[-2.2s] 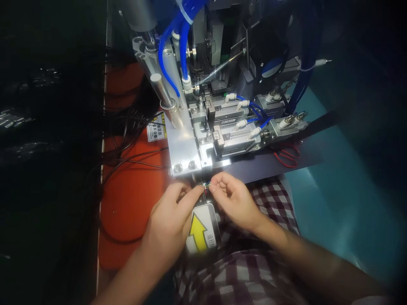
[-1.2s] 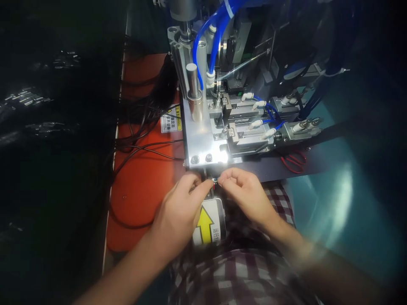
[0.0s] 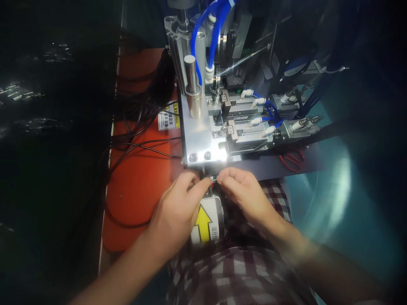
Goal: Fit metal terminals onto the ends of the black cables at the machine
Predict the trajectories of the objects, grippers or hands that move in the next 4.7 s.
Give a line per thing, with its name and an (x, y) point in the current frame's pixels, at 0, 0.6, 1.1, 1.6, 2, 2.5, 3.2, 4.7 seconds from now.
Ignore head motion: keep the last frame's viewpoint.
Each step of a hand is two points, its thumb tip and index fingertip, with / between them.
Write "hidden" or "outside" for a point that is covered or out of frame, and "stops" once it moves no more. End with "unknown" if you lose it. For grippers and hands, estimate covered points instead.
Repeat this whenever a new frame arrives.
right hand: (217, 178)/(221, 186) (217, 178)/(220, 184) (219, 179)/(220, 184) (217, 178)/(220, 184) (218, 176)/(218, 181) (216, 179)/(219, 191) (215, 186)/(218, 192) (214, 177)/(217, 184)

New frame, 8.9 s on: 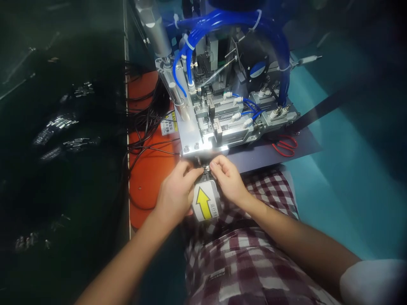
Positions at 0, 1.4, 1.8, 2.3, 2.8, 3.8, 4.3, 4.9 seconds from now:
black cable with stripped wire ends: (205, 169) (207, 169) (207, 170) (174, 182) (172, 181) (169, 182) (167, 152) hidden
left hand: (193, 177)/(203, 171) (196, 181)/(206, 171) (191, 181)/(204, 173) (158, 187)/(165, 187) (154, 195)/(166, 179) (158, 193)/(168, 182) (170, 161)/(165, 149) (121, 253)/(126, 248)
right hand: (211, 162)/(215, 172) (210, 163)/(217, 174) (211, 164)/(217, 175) (210, 164)/(216, 174) (210, 165)/(217, 175) (244, 225)/(253, 230) (243, 220)/(253, 226) (234, 238)/(245, 244)

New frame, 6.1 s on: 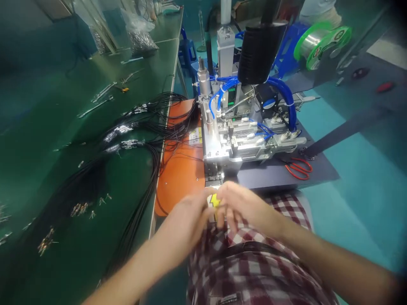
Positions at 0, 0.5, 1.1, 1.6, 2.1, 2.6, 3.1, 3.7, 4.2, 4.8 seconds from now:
black cable with stripped wire ends: (210, 193) (222, 181) (222, 183) (221, 186) (221, 184) stops
left hand: (210, 215)/(220, 202) (225, 190)/(226, 180) (225, 182)/(226, 181) (223, 182)/(222, 190) (223, 181)/(220, 189) stops
right hand: (224, 193)/(224, 206) (228, 180)/(230, 191) (224, 183)/(228, 190) (223, 189)/(226, 196) (224, 181)/(227, 186) (222, 185)/(226, 188) (225, 187)/(228, 190) (225, 183)/(228, 188) (222, 184)/(226, 187) (223, 181)/(226, 187)

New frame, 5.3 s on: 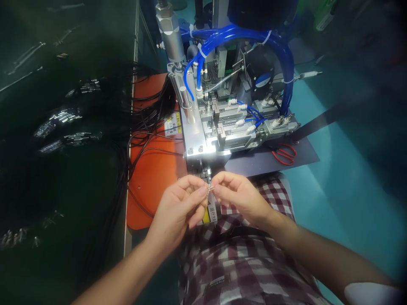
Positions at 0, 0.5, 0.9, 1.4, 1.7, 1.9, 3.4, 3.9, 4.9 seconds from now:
black cable with stripped wire ends: (209, 188) (212, 194) (216, 197) (209, 179) (207, 178) (207, 177) (211, 172) (208, 171) (208, 171)
left hand: (211, 187)/(205, 192) (214, 192)/(208, 195) (217, 196)/(213, 198) (211, 178)/(208, 185) (207, 177)/(205, 184) (206, 177)/(205, 184) (201, 180)/(211, 175) (197, 179)/(207, 173) (197, 179)/(207, 172)
right hand: (211, 188)/(212, 191) (215, 195)/(215, 198) (215, 190)/(221, 195) (211, 179)/(214, 182) (209, 178)/(212, 182) (209, 179)/(212, 183) (216, 165)/(222, 176) (212, 165)/(215, 175) (213, 168)/(214, 175)

